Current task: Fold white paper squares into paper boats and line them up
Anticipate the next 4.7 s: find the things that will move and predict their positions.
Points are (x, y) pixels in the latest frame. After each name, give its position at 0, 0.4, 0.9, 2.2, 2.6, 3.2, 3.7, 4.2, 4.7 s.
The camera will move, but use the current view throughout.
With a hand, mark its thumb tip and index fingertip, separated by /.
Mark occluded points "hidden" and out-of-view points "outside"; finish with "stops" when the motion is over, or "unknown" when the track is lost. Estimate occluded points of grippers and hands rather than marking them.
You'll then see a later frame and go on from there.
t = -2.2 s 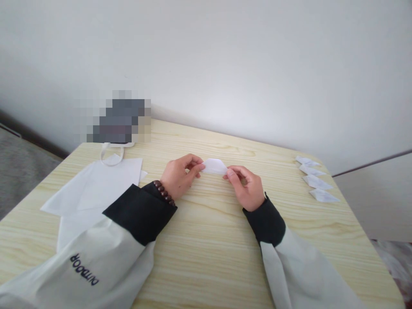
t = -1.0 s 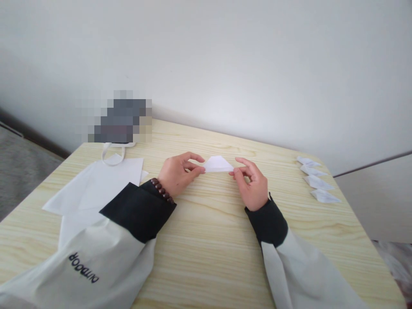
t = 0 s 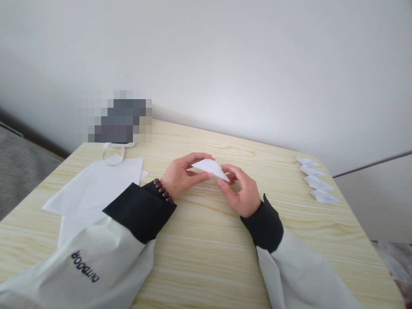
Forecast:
folded white paper: (211, 168) (209, 167) (210, 170) (215, 183) (212, 182) (216, 179) (214, 181) (214, 183) (214, 186)
left hand: (215, 176)/(213, 158) (216, 176)/(215, 163) (216, 178)/(216, 162) (208, 183)/(221, 168) (206, 183)/(216, 167) (213, 179)/(217, 166) (213, 173)/(218, 168) (215, 175)/(214, 172) (216, 177)/(216, 175)
right hand: (221, 182)/(221, 169) (221, 183)/(221, 176) (222, 183)/(222, 182) (221, 181)/(223, 190) (218, 181)/(222, 193) (227, 180)/(221, 174) (225, 183)/(217, 181) (225, 185)/(217, 175) (226, 185)/(218, 179)

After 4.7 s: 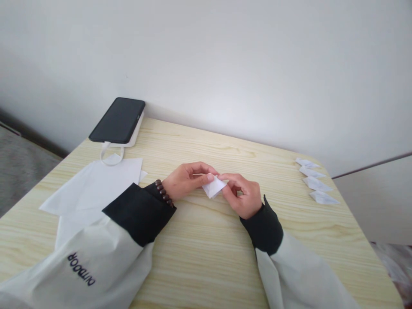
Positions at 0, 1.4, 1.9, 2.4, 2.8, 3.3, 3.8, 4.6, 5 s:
folded white paper: (214, 186) (215, 181) (215, 180) (215, 178) (215, 177) (215, 177) (218, 179) stops
left hand: (216, 177)/(216, 176) (214, 178)/(212, 176) (214, 178)/(212, 173) (216, 177)/(212, 173) (217, 177)/(214, 167) (217, 180)/(211, 167) (215, 175)/(211, 172) (211, 177)/(218, 167) (208, 178)/(218, 169)
right hand: (225, 186)/(217, 180) (224, 182)/(221, 178) (224, 183)/(221, 179) (222, 182)/(221, 179) (224, 179)/(221, 178) (225, 178)/(223, 178) (228, 180)/(222, 172) (226, 178)/(225, 178) (228, 181)/(224, 174)

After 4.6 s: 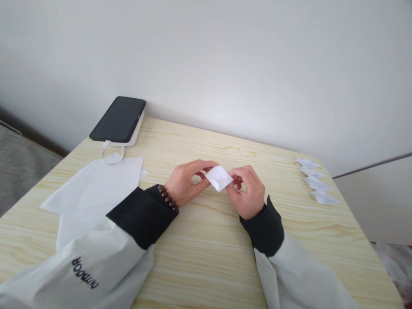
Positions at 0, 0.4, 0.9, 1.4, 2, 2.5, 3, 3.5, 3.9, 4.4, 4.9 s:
right hand: (227, 178)/(227, 178) (230, 181)/(226, 174) (225, 182)/(224, 180) (225, 181)/(224, 178) (228, 179)/(226, 174) (229, 178)/(226, 173) (226, 180)/(222, 175) (225, 182)/(219, 174) (225, 183)/(219, 176) (225, 184)/(219, 177) (222, 182)/(221, 174)

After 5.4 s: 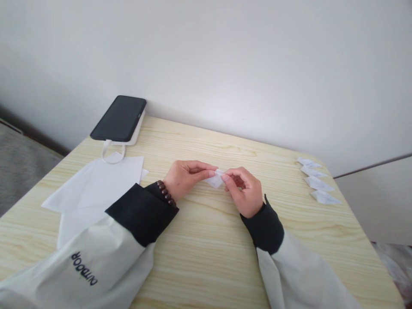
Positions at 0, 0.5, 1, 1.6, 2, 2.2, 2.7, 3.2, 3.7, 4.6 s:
left hand: (217, 174)/(217, 170) (218, 173)/(215, 170) (217, 174)/(213, 169) (219, 179)/(217, 175) (219, 177)/(215, 177) (220, 188)/(215, 181) (220, 184)/(216, 179) (218, 189)/(212, 187) (218, 181)/(212, 173) (208, 176)/(216, 168)

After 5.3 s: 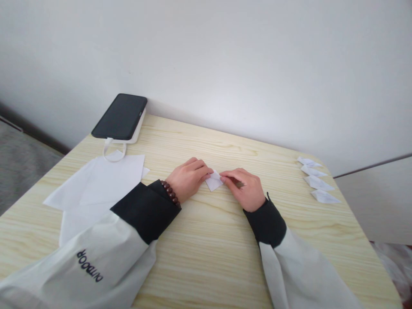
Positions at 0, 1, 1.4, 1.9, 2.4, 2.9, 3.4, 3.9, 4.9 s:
right hand: (223, 178)/(219, 178) (219, 175)/(222, 181) (222, 176)/(222, 175) (222, 176)/(221, 176) (221, 178)/(221, 185) (218, 182)/(220, 190) (226, 176)/(224, 184) (226, 176)/(222, 177) (222, 178)/(222, 176)

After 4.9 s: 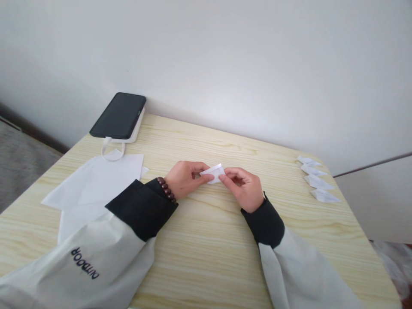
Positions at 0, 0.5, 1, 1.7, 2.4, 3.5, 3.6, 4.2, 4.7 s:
folded white paper: (214, 173) (214, 179) (214, 179) (214, 181) (213, 183) (210, 183) (211, 184) (211, 185) (214, 186)
right hand: (221, 177)/(221, 175) (220, 180)/(219, 179) (215, 180)/(218, 179) (222, 181)/(219, 180) (226, 181)/(215, 179) (218, 179)/(216, 176) (219, 178)/(218, 177) (221, 181)/(217, 182) (226, 184)/(221, 183)

